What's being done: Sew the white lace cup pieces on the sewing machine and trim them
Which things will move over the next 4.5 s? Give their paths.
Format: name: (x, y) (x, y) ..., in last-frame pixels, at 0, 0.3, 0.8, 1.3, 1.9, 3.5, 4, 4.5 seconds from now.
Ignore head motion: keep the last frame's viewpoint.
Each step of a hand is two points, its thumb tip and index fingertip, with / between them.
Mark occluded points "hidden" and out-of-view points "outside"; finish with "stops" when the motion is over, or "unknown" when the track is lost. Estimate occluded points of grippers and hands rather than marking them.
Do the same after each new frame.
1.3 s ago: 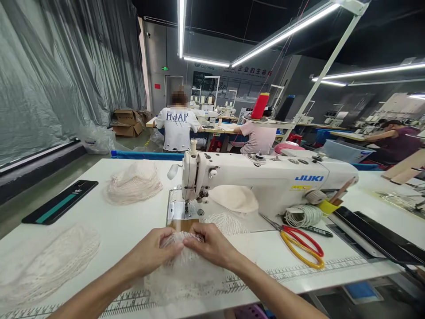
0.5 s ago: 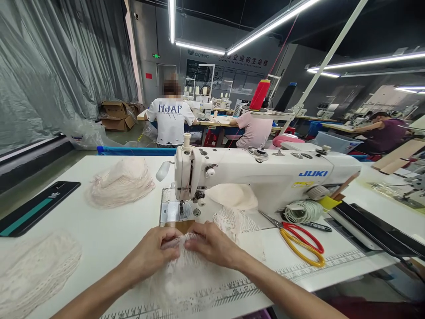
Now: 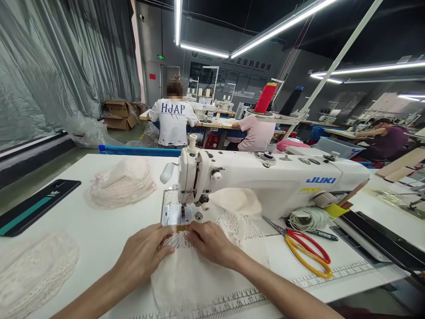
white lace cup piece: (186, 275) (186, 265) (182, 265) (182, 225) (184, 223) hidden hidden hidden
left hand: (172, 242)/(174, 236) (175, 229)/(185, 237) (174, 233)/(186, 235) (174, 204)/(176, 210) (180, 229)/(183, 239) unknown
right hand: (191, 233)/(194, 239) (193, 229)/(195, 235) (185, 247)/(190, 246) (188, 227)/(190, 217) (189, 241)/(191, 238) unknown

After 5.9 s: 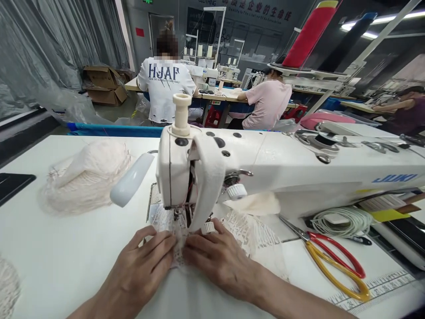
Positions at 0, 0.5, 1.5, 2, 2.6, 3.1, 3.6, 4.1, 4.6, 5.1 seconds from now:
white lace cup piece: (178, 239) (178, 238) (174, 229) (176, 225) (175, 222) (176, 226) (175, 225) (179, 226) (176, 226) (170, 220)
right hand: (192, 251)/(186, 254) (192, 250)/(193, 257) (178, 247)/(180, 228) (180, 246)/(185, 232) (181, 253)/(178, 225) (180, 266)/(185, 244) (182, 262)/(188, 248) (189, 257)/(199, 246) (181, 276)/(188, 247) (180, 273)/(183, 240)

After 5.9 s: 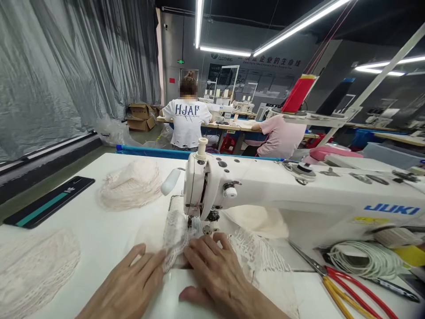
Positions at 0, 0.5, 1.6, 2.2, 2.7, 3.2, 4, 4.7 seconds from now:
white lace cup piece: (167, 241) (159, 298) (156, 281) (157, 272) (170, 243) (170, 227) (165, 220) (151, 230)
left hand: (155, 273)/(165, 270) (167, 264)/(188, 257) (172, 235)/(180, 232) (163, 221)/(176, 216) unknown
right hand: (176, 294)/(185, 256) (190, 282)/(185, 286) (191, 264)/(187, 269) (190, 263)/(188, 269) (192, 259)/(190, 255) (188, 262)/(188, 247) (188, 265)/(189, 245) (157, 282)/(159, 251)

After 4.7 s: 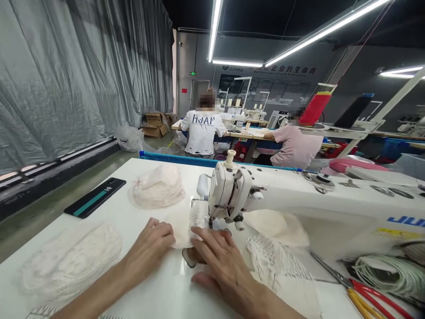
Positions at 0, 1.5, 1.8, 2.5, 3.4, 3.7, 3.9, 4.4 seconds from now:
white lace cup piece: (183, 226) outside outside outside outside outside outside outside

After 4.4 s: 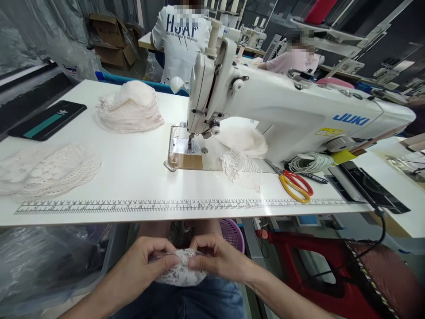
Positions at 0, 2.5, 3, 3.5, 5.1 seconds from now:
white lace cup piece: (181, 269) (172, 142) (170, 136) (180, 142) (189, 304)
left hand: (181, 258)/(177, 271) (189, 147)/(192, 154) (190, 144)/(192, 153) (180, 132)/(185, 134) (180, 294)/(163, 299)
right hand: (188, 268)/(192, 268) (203, 156)/(195, 154) (200, 156)/(195, 154) (207, 154)/(204, 150) (210, 318)/(202, 290)

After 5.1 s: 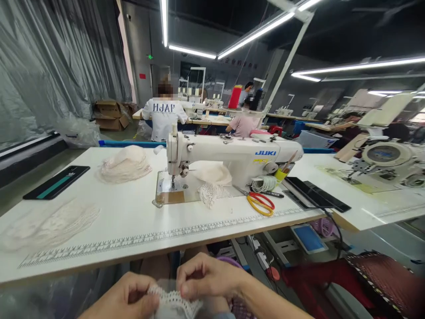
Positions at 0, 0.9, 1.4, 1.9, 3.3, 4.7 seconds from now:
white lace cup piece: (173, 304) (158, 288) (167, 286) (183, 213) (180, 186) (172, 181)
left hand: (165, 291)/(153, 318) (161, 271)/(160, 292) (174, 292)/(165, 293) (163, 213)/(159, 212) (169, 184)/(178, 181) (170, 181)/(175, 182)
right hand: (184, 295)/(185, 297) (176, 295)/(176, 293) (176, 288)/(176, 289) (195, 210)/(197, 212) (186, 182)/(186, 185) (177, 192)/(179, 181)

